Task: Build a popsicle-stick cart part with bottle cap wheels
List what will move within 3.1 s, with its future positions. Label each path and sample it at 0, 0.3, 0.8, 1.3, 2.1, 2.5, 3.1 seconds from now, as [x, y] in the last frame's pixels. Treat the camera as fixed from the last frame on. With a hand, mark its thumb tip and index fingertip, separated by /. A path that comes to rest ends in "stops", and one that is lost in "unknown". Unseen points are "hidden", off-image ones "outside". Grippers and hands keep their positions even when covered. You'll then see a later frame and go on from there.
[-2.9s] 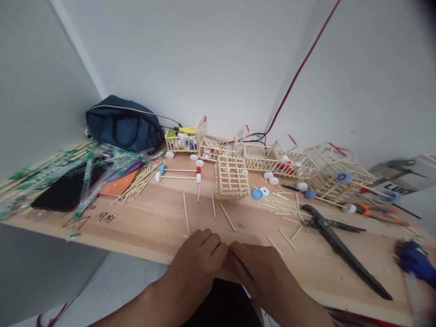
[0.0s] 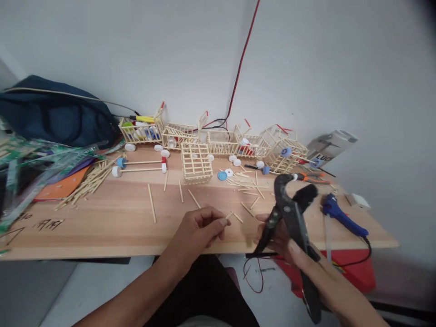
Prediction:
black pipe cutter: [294, 232] [271, 249] [265, 252] [265, 254] [273, 268] [267, 267] [263, 270]
thin wooden stick: [225, 218] [229, 215] [244, 222] [243, 225] [255, 235] [253, 239] [251, 240]
left hand: [232, 219]/[228, 228] [233, 216]/[228, 224] [250, 226]/[242, 227] [242, 229]/[245, 232] [248, 238]/[253, 247] [249, 238]/[251, 249] [249, 243]/[246, 247]
right hand: [284, 238]/[263, 221] [261, 261]/[253, 229] [254, 268]/[248, 232] [256, 266]/[248, 245] [262, 275]/[262, 285] [258, 280]/[258, 290] [258, 278]/[263, 305]

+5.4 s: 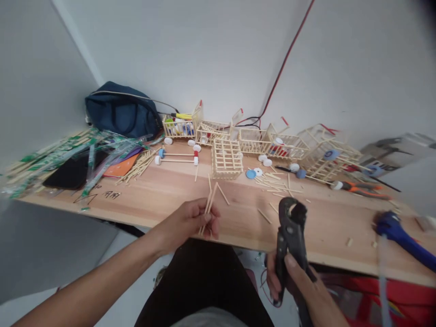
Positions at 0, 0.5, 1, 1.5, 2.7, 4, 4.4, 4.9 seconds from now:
black pipe cutter: [293, 247] [293, 211] [316, 201] [320, 199] [333, 244] [324, 240] [329, 243] [330, 245]
thin wooden stick: [205, 212] [252, 243] [268, 235] [273, 233] [281, 207] hidden hidden hidden
thin wooden stick: [210, 208] [257, 234] [271, 232] [275, 230] [285, 204] [292, 218] [301, 221] [305, 224]
left hand: [214, 209]/[214, 212] [276, 248]/[267, 257] [270, 259]/[276, 261] [276, 257]/[277, 266] [285, 215]/[282, 229] [268, 227]/[277, 232] [282, 231]/[288, 234] [292, 233]/[295, 238]
right hand: [290, 257]/[273, 279] [259, 223]/[261, 225] [280, 210]/[286, 224] [283, 207]/[287, 220] [326, 251]/[306, 266] [314, 254]/[320, 278] [322, 254]/[325, 280] [324, 256]/[322, 280]

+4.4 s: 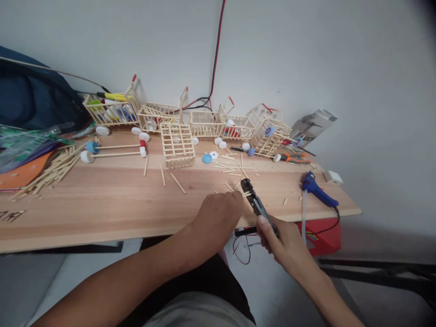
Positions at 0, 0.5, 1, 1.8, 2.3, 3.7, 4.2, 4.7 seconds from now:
black pipe cutter: [259, 209] [261, 210] [264, 210] [270, 179] [267, 178] stops
thin wooden stick: hidden hidden hidden [177, 188] [156, 182] [162, 139] [110, 152] [115, 155]
thin wooden stick: [244, 194] [247, 196] [249, 197] [180, 184] [158, 175] [183, 148] [166, 185] [175, 174]
left hand: [229, 208]/[234, 209] [236, 207]/[239, 210] [234, 209]/[239, 209] [187, 179]/[192, 186] [163, 172]/[165, 176] [183, 140]/[182, 148] [113, 152]/[120, 153] [113, 155]/[119, 160]
right hand: [258, 218]/[262, 237] [260, 219]/[261, 237] [262, 219]/[262, 236] [260, 181]/[277, 174] [260, 180]/[272, 172] [179, 155]/[186, 162] [165, 191]/[172, 196] [171, 175]/[179, 183]

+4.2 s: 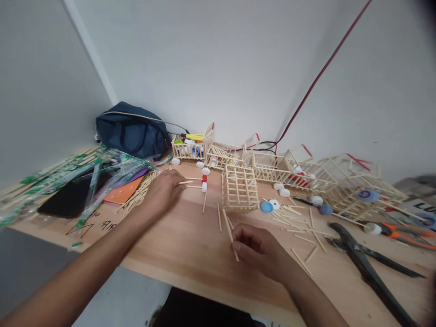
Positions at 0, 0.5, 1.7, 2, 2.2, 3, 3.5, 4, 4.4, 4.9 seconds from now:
thin wooden stick: [183, 183] [185, 186] [231, 195] [244, 198] [244, 202] [245, 207] stops
thin wooden stick: [231, 236] [242, 226] [255, 205] [254, 202] [253, 203] [255, 204] [255, 205] [255, 203] [254, 202] [257, 201]
left hand: [185, 184]/[188, 185] [185, 187]/[186, 190] [234, 183]/[242, 188] [238, 187]/[247, 190] [240, 192]/[249, 192] [242, 196]/[253, 193] [242, 197]/[253, 193] [244, 197]/[252, 193] [244, 198]/[251, 195] [239, 194]/[252, 196]
right hand: [231, 245]/[236, 252] [241, 228]/[244, 237] [256, 205]/[261, 217] [255, 202]/[261, 213] [254, 202]/[262, 212] [257, 206]/[262, 215] [258, 209]/[255, 221] stops

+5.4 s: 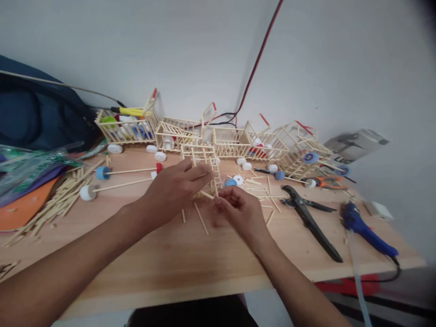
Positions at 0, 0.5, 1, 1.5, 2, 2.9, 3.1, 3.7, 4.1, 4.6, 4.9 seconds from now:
thin wooden stick: [205, 194] [206, 194] [207, 192] [127, 162] [109, 190] [181, 222] [187, 220] [193, 219] [197, 222] [185, 221] [121, 208]
thin wooden stick: [216, 186] [217, 186] [211, 186] [267, 188] [191, 218] [208, 224] [211, 224] [216, 222] [216, 224] [223, 231] [226, 228]
stick axle with two white bottle cap wheels: [123, 184] [123, 184] [123, 184] [123, 184] [121, 194] [195, 242] [199, 240] [204, 238] [203, 242] [192, 228] [116, 214]
left hand: [200, 183]/[213, 178] [202, 183]/[213, 177] [203, 184]/[211, 178] [132, 169]/[142, 168] [125, 197]/[130, 200] [205, 232]/[206, 240] [210, 230]/[209, 241] [216, 228]/[212, 242] [217, 228]/[210, 243] [199, 229]/[189, 243] [137, 214]/[133, 218]
right hand: [215, 198]/[218, 202] [220, 197]/[218, 187] [218, 194]/[209, 191] [257, 188]/[256, 188] [192, 219]/[190, 220] [212, 227]/[205, 225] [214, 226]/[209, 223] [219, 225]/[213, 223] [217, 229]/[215, 228] [226, 236]/[225, 243] [230, 232]/[226, 234]

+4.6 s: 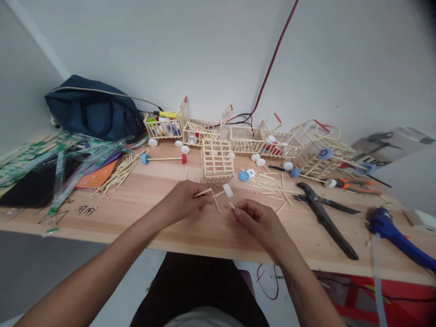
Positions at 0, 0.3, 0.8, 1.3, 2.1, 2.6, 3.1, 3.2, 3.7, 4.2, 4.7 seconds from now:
thin wooden stick: [202, 193] [159, 178] [155, 173] [159, 172] [213, 204] [205, 177] [206, 170] [206, 168] [208, 170] [208, 169] [214, 172]
thin wooden stick: [232, 206] [236, 205] [229, 202] [231, 208] [222, 203] [236, 179] [234, 171] stops
stick axle with two white bottle cap wheels: [208, 198] [156, 182] [151, 177] [151, 169] stops
left hand: [213, 199]/[204, 209] [169, 184]/[166, 188] [163, 178]/[164, 171] [164, 174]/[168, 182] [219, 195]/[222, 188] [210, 170]/[203, 168] [207, 160]/[206, 153] [207, 158]/[208, 153] [206, 155]/[212, 152] [206, 157]/[212, 156] [215, 159]/[212, 156]
right hand: [235, 209]/[234, 216] [239, 208]/[236, 212] [233, 205]/[231, 208] [228, 197]/[229, 202] [218, 191]/[220, 195] [232, 170]/[236, 170] [233, 160]/[236, 165] stops

